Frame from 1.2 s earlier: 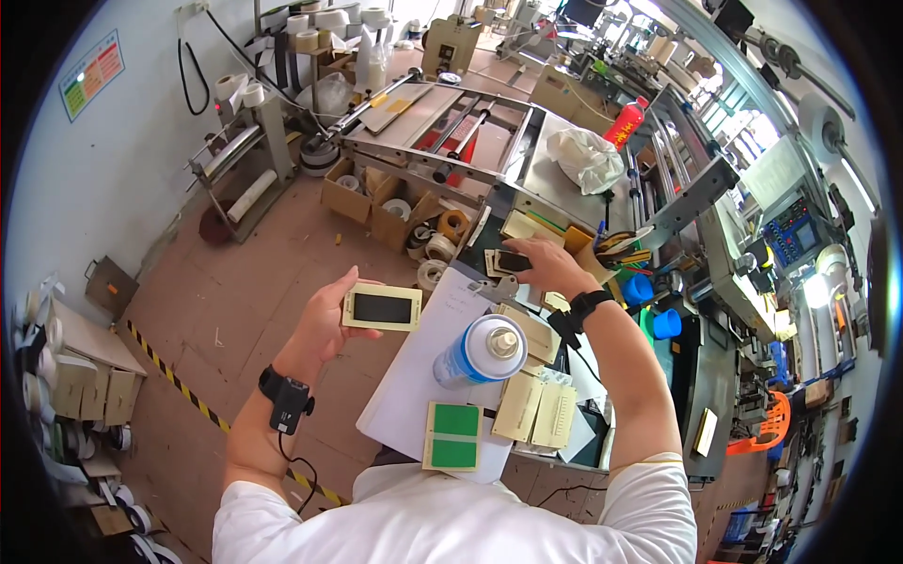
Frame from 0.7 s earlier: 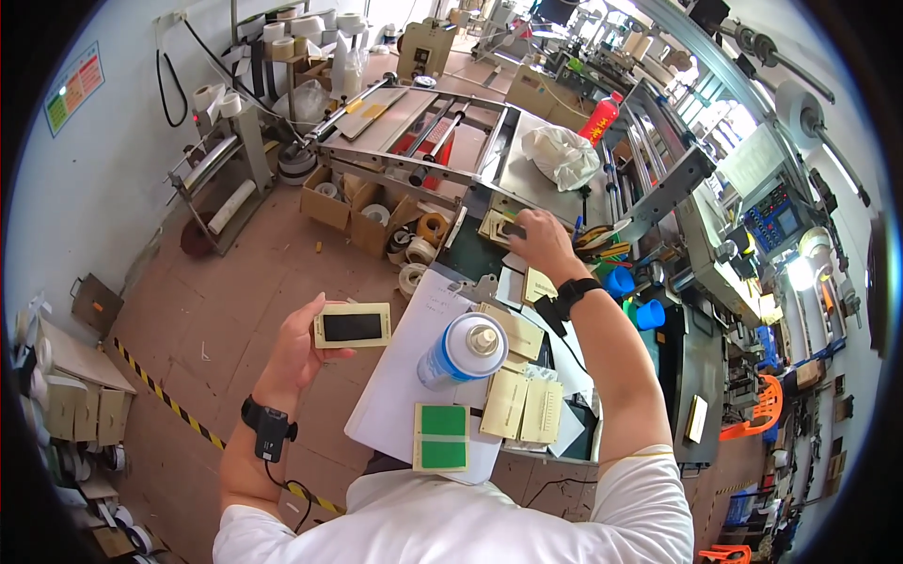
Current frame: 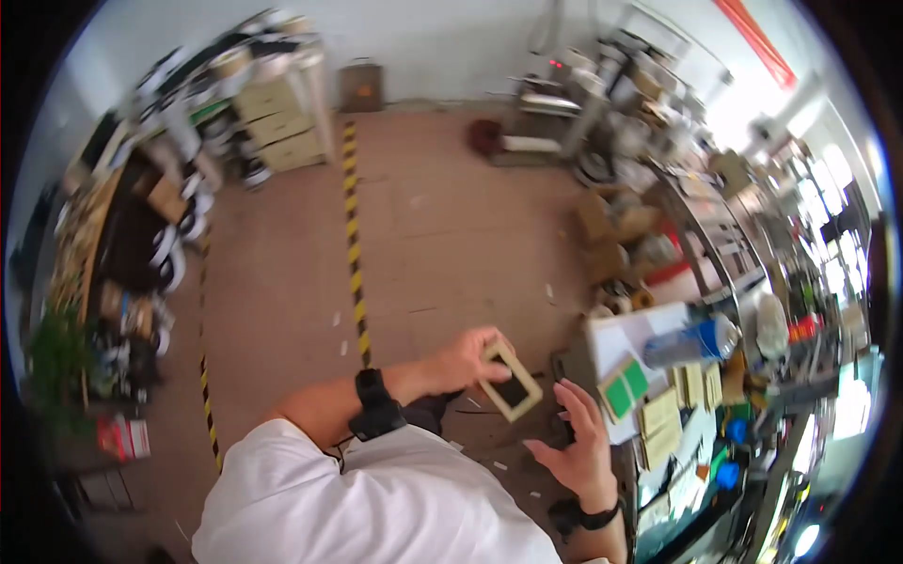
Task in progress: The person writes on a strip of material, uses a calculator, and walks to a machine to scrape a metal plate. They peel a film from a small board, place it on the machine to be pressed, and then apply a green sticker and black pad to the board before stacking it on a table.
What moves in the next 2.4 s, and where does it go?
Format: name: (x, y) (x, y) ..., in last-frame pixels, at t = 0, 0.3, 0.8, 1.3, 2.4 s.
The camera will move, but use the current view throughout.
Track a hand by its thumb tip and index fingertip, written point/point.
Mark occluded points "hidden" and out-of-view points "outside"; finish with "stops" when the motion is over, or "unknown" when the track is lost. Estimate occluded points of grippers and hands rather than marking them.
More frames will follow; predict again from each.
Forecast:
cream board with black pad: (509, 381) (363, 398) (140, 353) (112, 342) (55, 332)
left hand: (506, 367)/(510, 355) (358, 390)/(361, 375) (138, 356)/(143, 348) (114, 341)/(118, 338) (162, 385)/(164, 379)
right hand: (536, 426)/(555, 404) (384, 410)/(387, 400) (149, 360)/(154, 350) (120, 342)/(103, 333) (60, 331)/(57, 325)

